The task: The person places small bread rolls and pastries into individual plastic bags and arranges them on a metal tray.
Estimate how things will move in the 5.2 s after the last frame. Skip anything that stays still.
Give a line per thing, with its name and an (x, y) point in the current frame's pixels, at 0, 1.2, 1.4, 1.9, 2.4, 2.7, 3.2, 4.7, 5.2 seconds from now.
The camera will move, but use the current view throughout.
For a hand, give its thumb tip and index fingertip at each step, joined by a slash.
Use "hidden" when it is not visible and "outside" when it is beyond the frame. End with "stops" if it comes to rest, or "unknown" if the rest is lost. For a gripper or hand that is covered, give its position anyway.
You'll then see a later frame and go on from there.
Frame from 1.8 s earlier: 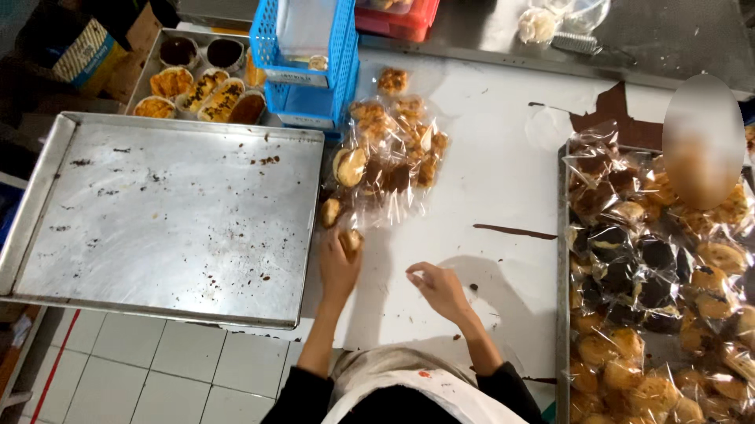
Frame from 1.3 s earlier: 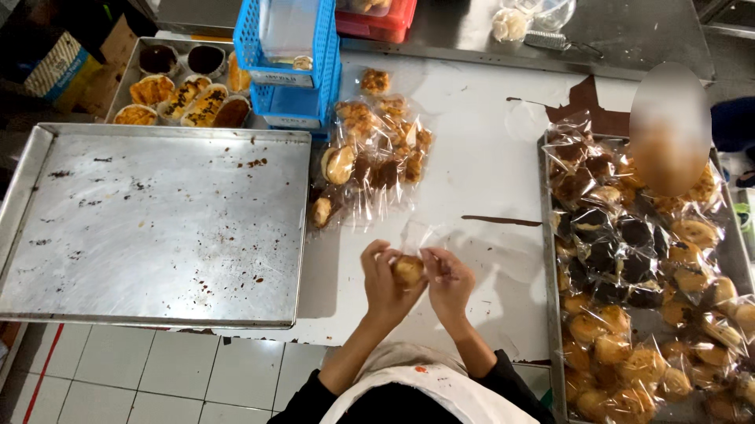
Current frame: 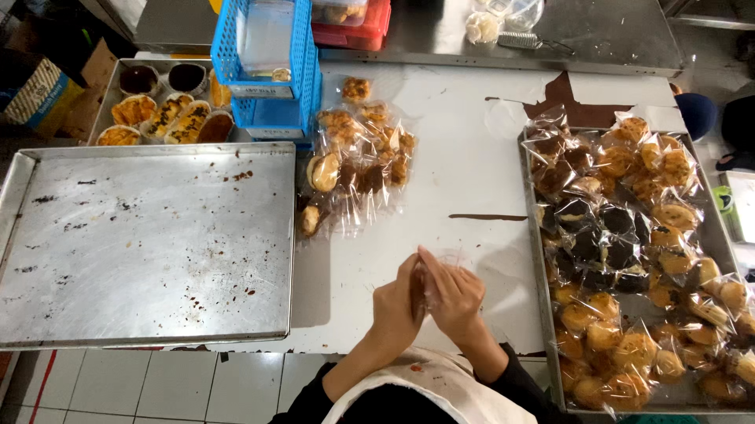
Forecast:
bagged oval bun with brown top: (419, 289) (420, 280) (421, 286) (420, 272) (406, 237) (397, 243) (573, 168) hidden hidden
bagged oval bun with brown top: (370, 179) (370, 179) (370, 179) (370, 179) (370, 179) (370, 179) (370, 179) (398, 270) (420, 281)
left hand: (426, 284)/(417, 250) (403, 269)/(381, 247) (411, 267)/(420, 258) (403, 261)/(411, 260) (378, 254)/(388, 260) (367, 256)/(375, 268) (370, 239)/(360, 228) (392, 222)/(400, 232) (402, 253)/(423, 242)
right hand: (423, 266)/(424, 248) (407, 294)/(407, 270) (407, 302)/(405, 285) (453, 272)/(446, 268) (428, 265)/(426, 267) (414, 268)/(418, 274) (539, 179)/(558, 177) (398, 283)/(399, 251) (443, 260)/(439, 252)

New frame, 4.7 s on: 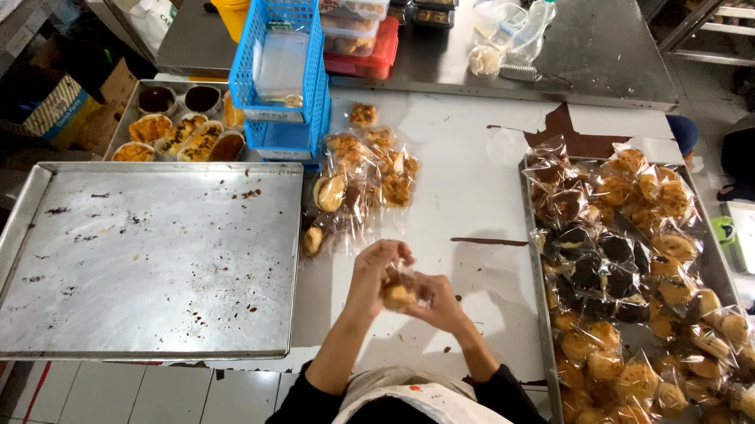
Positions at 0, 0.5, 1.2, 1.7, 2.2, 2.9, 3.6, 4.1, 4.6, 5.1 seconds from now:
bagged oval bun with brown top: (399, 292) (421, 306) (432, 301) (397, 281) (434, 287) (432, 308) (440, 270) (432, 264) (586, 196) hidden
left hand: (395, 244)/(402, 255) (404, 276)/(425, 266) (425, 294)/(426, 269) (390, 262)/(385, 252) (420, 280)/(399, 254) (404, 290)/(420, 291) (402, 275)/(402, 256) (399, 273)/(402, 290) (382, 261)/(383, 256) (350, 261)/(325, 242)
right hand: (398, 305)/(400, 273) (443, 284)/(440, 276) (443, 269)/(441, 263) (459, 266)/(446, 264) (411, 299)/(412, 281) (446, 296)/(439, 296) (456, 293)/(456, 300) (446, 290)/(450, 303) (554, 194)/(556, 204) (427, 275)/(428, 277)

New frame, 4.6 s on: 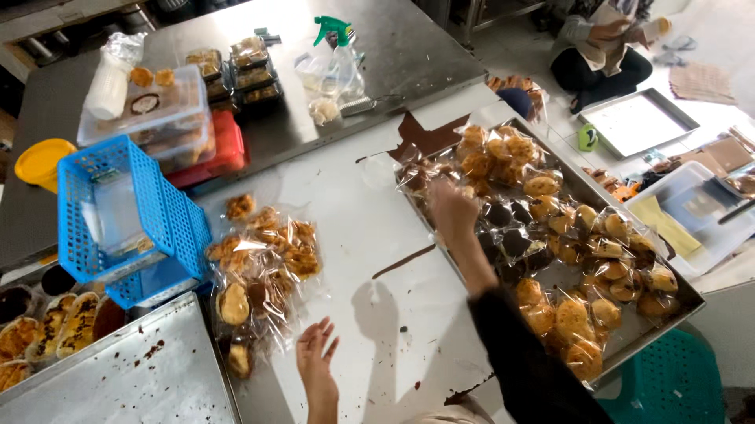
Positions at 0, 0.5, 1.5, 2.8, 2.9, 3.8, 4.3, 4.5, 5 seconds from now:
bagged oval bun with brown top: (239, 358) (239, 358) (306, 363) (354, 386) (344, 374) (351, 370) (308, 365) (339, 376) (346, 370)
left hand: (315, 332)/(317, 325) (289, 347)/(254, 342) (325, 344)/(295, 338) (337, 353)/(345, 350) (333, 357)/(342, 353) (369, 351)/(355, 320) (324, 337)/(318, 331) (347, 340)/(326, 332) (333, 348)/(339, 341)
right hand: (433, 193)/(439, 200) (368, 318)/(370, 319) (343, 359)/(338, 346) (377, 339)/(373, 336) (384, 334)/(382, 335) (377, 296)/(374, 292) (387, 304)/(381, 311) (350, 362)/(348, 333) (351, 381)/(340, 350)

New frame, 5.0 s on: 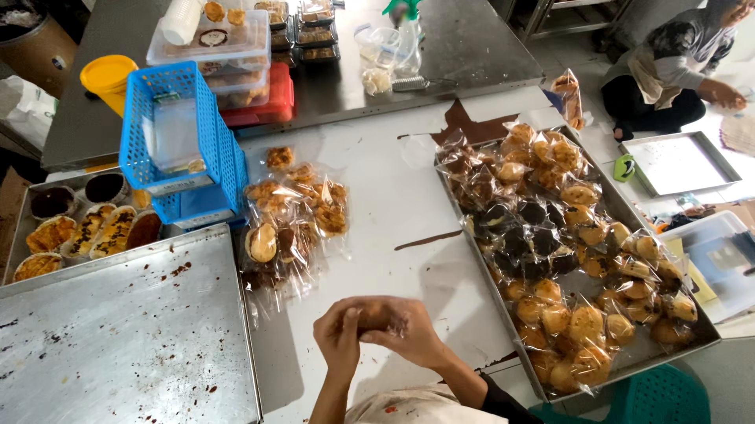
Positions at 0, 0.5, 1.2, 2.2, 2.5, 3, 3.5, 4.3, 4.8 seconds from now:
bagged oval bun with brown top: (375, 316) (386, 315) (363, 294) hidden hidden hidden hidden hidden hidden
bagged pale oval bun: (261, 243) (261, 243) (261, 243) (261, 243) (256, 247) (351, 330) (360, 332) (360, 321) (319, 317)
left hand: (353, 305)/(359, 300) (354, 301)/(361, 305) (343, 306)/(349, 305) (309, 271)/(290, 267) (331, 281)/(327, 283) (332, 301)/(359, 284) (347, 304)/(369, 291) (376, 316)/(363, 290) (332, 292)/(326, 290)
right hand: (368, 336)/(361, 306) (406, 298)/(398, 302) (394, 297)/(398, 310) (386, 258)/(385, 255) (357, 307)/(358, 271) (376, 304)/(369, 299) (389, 304)/(389, 300) (377, 280)/(382, 271) (387, 293)/(378, 282)

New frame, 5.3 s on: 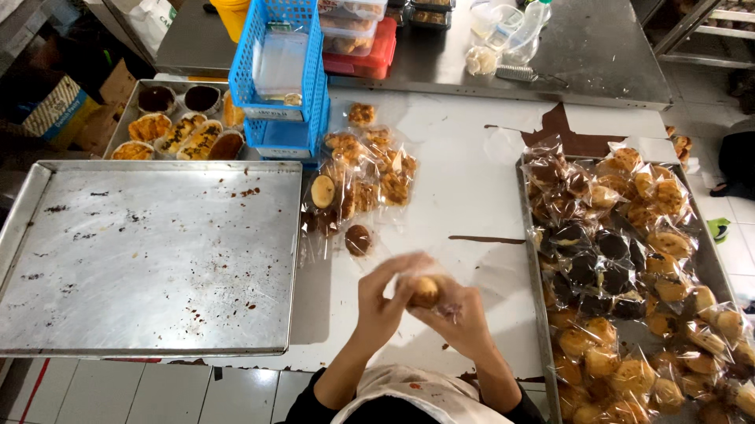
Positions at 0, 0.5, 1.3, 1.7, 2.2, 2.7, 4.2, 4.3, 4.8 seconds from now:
bagged pale oval bun: (423, 292) (414, 297) (424, 253) (419, 251) (588, 166) hidden hidden hidden hidden
bagged chocolate-topped bun: (357, 239) (357, 239) (357, 239) (357, 239) (361, 236) (376, 241) (428, 297) (427, 294) (395, 270)
left hand: (415, 277)/(415, 261) (404, 275)/(411, 269) (392, 274)/(399, 285) (400, 262)/(395, 254) (377, 249)/(357, 234) (368, 236)/(373, 231) (423, 296)/(418, 268) (424, 292)/(418, 266) (393, 264)/(385, 259)
right hand: (414, 309)/(415, 284) (452, 294)/(447, 285) (458, 279)/(456, 296) (438, 273)/(433, 284) (572, 157)/(580, 178) (432, 241)/(435, 225) (428, 270)/(428, 261) (449, 256)/(442, 254) (423, 280)/(425, 265)

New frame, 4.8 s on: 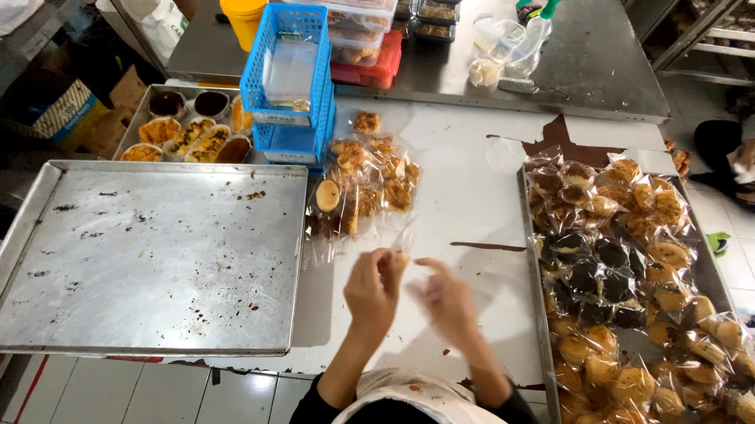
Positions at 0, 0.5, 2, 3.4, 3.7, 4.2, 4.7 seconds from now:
bagged chocolate-topped bun: (398, 266) (426, 292) (426, 301) (430, 259) (417, 264) (646, 169) hidden
left hand: (396, 260)/(388, 255) (409, 277)/(417, 266) (401, 279)/(403, 272) (394, 276)/(400, 281) (392, 268)/(390, 264) (382, 239)/(361, 215) (366, 234)/(364, 215)
right hand: (425, 277)/(427, 262) (418, 306)/(416, 279) (454, 281)/(448, 292) (453, 278)/(454, 292) (436, 284)/(433, 282) (625, 167)/(637, 187) (466, 232)/(452, 228)

